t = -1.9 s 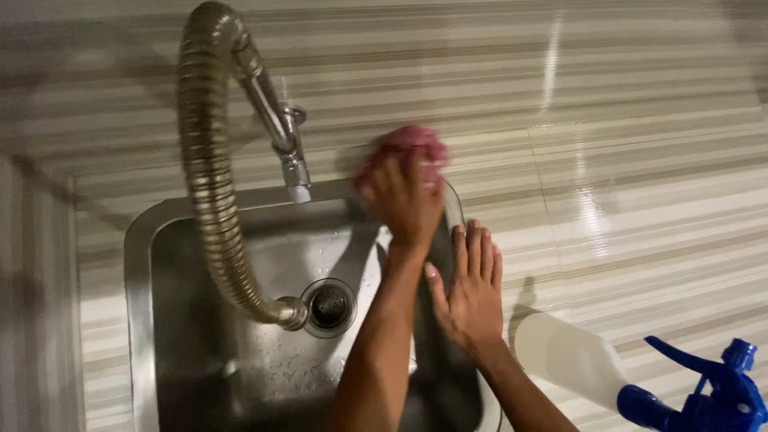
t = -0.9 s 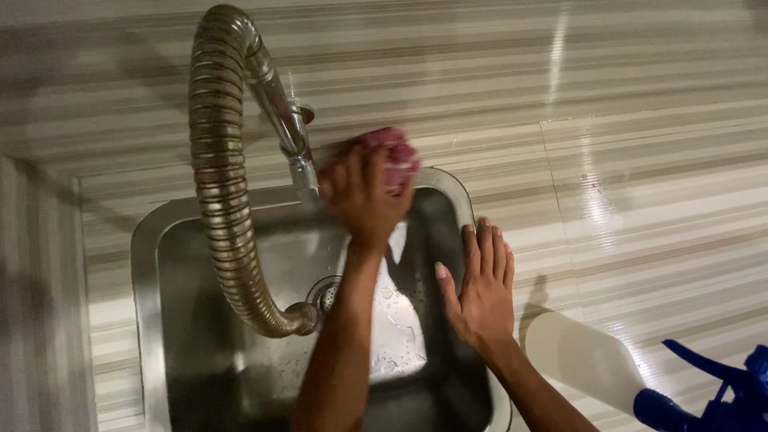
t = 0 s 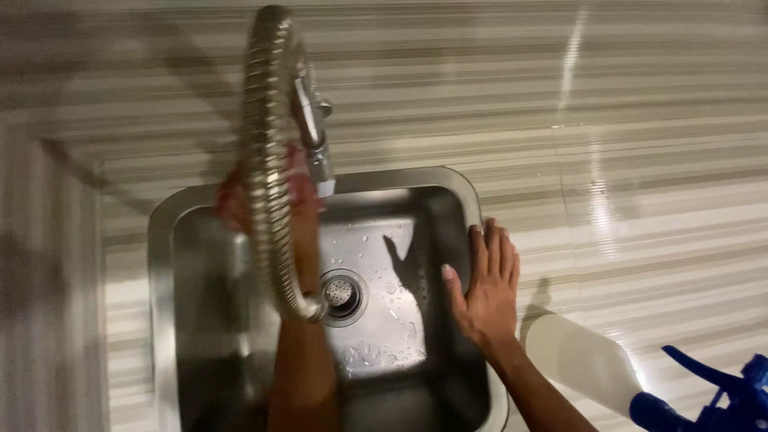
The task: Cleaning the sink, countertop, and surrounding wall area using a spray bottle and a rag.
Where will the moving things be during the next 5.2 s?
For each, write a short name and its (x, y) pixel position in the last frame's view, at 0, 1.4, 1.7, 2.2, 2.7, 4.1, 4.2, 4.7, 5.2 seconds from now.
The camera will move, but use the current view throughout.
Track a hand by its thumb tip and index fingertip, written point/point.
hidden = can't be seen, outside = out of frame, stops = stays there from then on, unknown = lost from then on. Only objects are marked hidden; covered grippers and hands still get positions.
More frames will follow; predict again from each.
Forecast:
pink striped rag: (274, 186) (385, 358) (388, 423) outside outside outside outside outside outside
left hand: (301, 175)/(256, 159) (361, 364)/(365, 336) (333, 423)/(348, 383) outside outside/(324, 427) outside outside outside outside
right hand: (447, 266)/(478, 226) (452, 275)/(466, 242) (429, 399)/(412, 349) outside outside outside outside outside outside

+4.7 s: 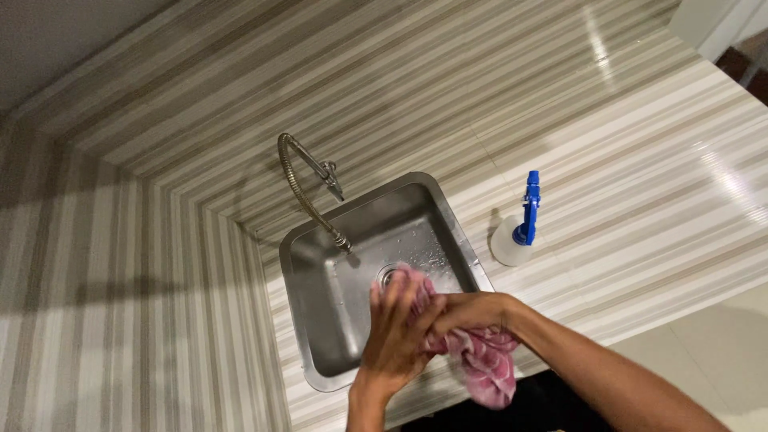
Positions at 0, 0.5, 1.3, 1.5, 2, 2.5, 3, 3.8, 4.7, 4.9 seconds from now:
pink striped rag: (466, 341) (463, 323) (435, 313) (456, 335) (403, 310) (426, 302) (432, 304) (448, 322) (438, 317) (453, 321)
left hand: (437, 347)/(430, 288) (419, 330)/(427, 268) (412, 321)/(422, 280) (405, 300)/(414, 278) (407, 320)/(411, 302) (389, 300)/(372, 277) (391, 309)/(376, 284) (391, 295)/(390, 286) (403, 313)/(405, 265) (398, 299)/(415, 275)
right hand: (434, 332)/(418, 329) (436, 350)/(432, 338) (412, 295)/(407, 287) (419, 332)/(406, 321) (409, 318)/(396, 277) (411, 289)/(400, 259) (414, 297)/(399, 275) (401, 300)/(400, 265) (411, 308)/(412, 294) (415, 312)/(412, 308)

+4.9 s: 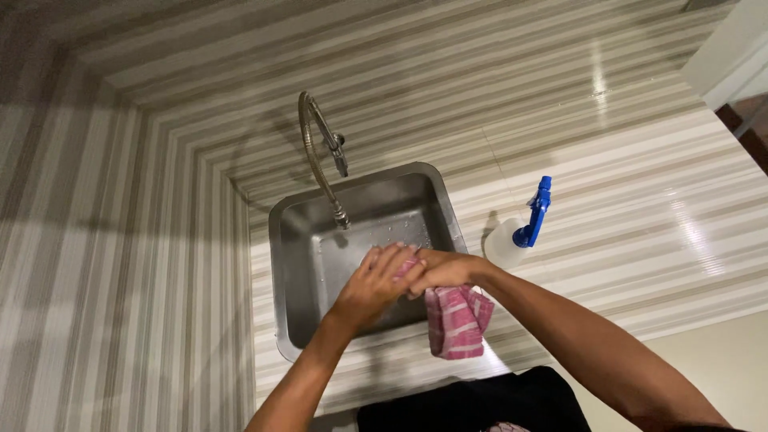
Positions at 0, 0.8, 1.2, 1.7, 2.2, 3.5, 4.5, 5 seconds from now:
pink striped rag: (449, 310) (427, 306) (403, 247) (420, 274) (444, 323) (450, 338) (439, 319) (424, 301)
left hand: (398, 279)/(421, 258) (393, 284)/(396, 266) (390, 283)/(378, 273) (433, 325)/(405, 287) (412, 323)/(411, 273) (417, 323)/(432, 301) (410, 284)/(412, 272) (407, 302)/(405, 254)
right hand: (412, 295)/(408, 292) (401, 284)/(409, 267) (412, 278)/(417, 250) (421, 258)/(410, 262) (417, 344)/(412, 327) (427, 322)/(419, 328) (421, 289)/(433, 287) (423, 301)/(415, 246)

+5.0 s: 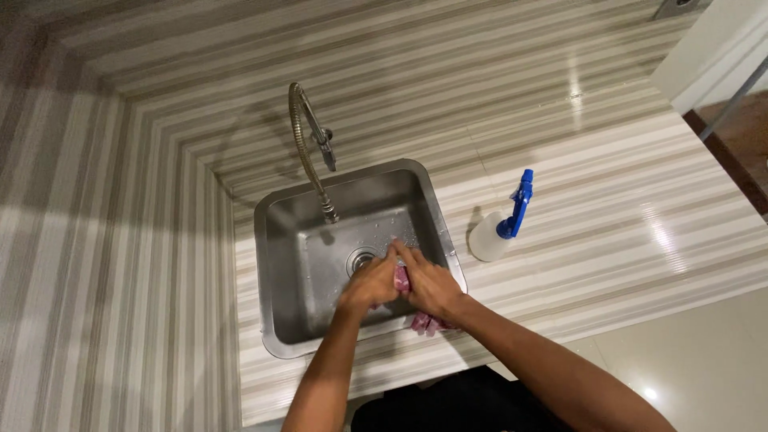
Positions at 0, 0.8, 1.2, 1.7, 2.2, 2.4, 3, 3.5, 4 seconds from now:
pink striped rag: (408, 294) (454, 320) (433, 327) (395, 276) (425, 284) (401, 255) (425, 288) (444, 259) (416, 258)
left hand: (392, 295)/(389, 249) (402, 295)/(412, 274) (378, 276)/(382, 264) (377, 278)/(379, 253) (390, 283)/(396, 284) (406, 279)/(405, 274) (389, 269)/(414, 271) (436, 302)/(419, 264) (424, 287)/(421, 272)
right hand: (407, 294)/(399, 240) (422, 323)/(403, 308) (394, 308)/(396, 301) (395, 286)/(402, 251) (424, 287)/(428, 240) (425, 288)/(426, 235) (446, 258)/(422, 271) (440, 257)/(446, 241) (439, 268)/(431, 237)

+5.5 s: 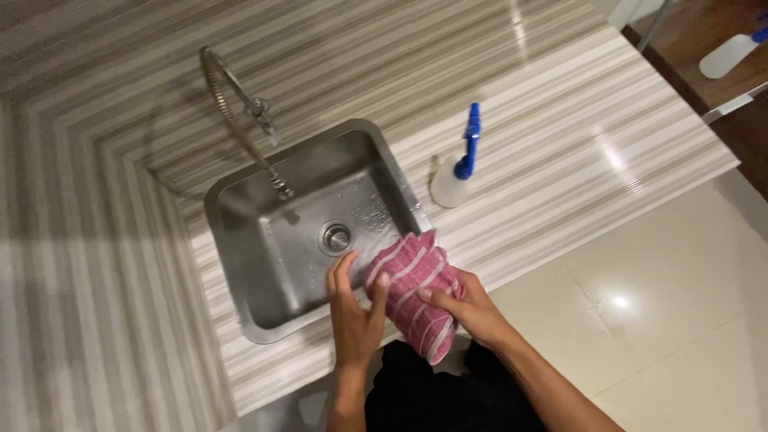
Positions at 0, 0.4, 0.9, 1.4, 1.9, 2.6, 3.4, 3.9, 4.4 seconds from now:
pink striped rag: (415, 292) (506, 292) (453, 305) (420, 318) (444, 287) (448, 281) (475, 343) (480, 404) outside
white spray bottle with blue trigger: (458, 170) (458, 170) (458, 170) (482, 189) (555, 273) (597, 293) (638, 335) (617, 397) outside
left hand: (394, 279)/(369, 260) (540, 318)/(477, 242) (447, 306)/(425, 281) (393, 328)/(391, 295) (418, 288)/(422, 265) (423, 280)/(429, 259) (450, 351)/(452, 324) (457, 421)/(450, 387) outside
right hand: (426, 292)/(418, 277) (501, 293)/(478, 282) (484, 247)/(477, 212) (464, 184)/(477, 140) (533, 214)/(521, 224) (556, 243)/(560, 268) (583, 291)/(588, 308) (555, 363)/(557, 372) (557, 421)/(555, 420)

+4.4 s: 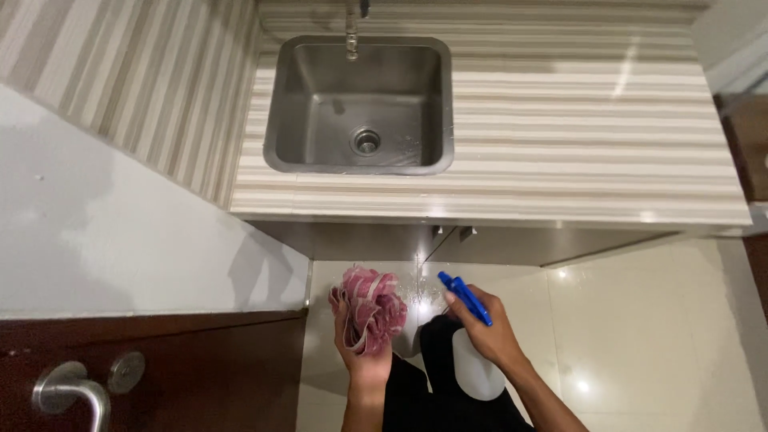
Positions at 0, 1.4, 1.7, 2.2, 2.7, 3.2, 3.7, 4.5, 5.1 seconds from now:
pink striped rag: (368, 308) (427, 274) (441, 269) (432, 266) (394, 167) outside (463, 0) (453, 33) (385, 23)
white spray bottle with blue trigger: (474, 342) (564, 296) (584, 290) (617, 210) (598, 94) (567, 92) stops
left hand: (341, 308)/(352, 290) (403, 267)/(414, 248) (414, 263)/(426, 245) (409, 261)/(420, 247) (381, 164)/(385, 159) outside (471, 15)/outside (476, 44)/(484, 26) (411, 37)/(407, 10)
right hand: (448, 298)/(449, 308) (557, 244)/(547, 267) (575, 236)/(557, 254) (609, 185)/(605, 173) (609, 72)/(621, 71) (481, 80)/(508, 63) (486, 72)/(502, 53) (491, 74)/(510, 58) (492, 75)/(510, 60)

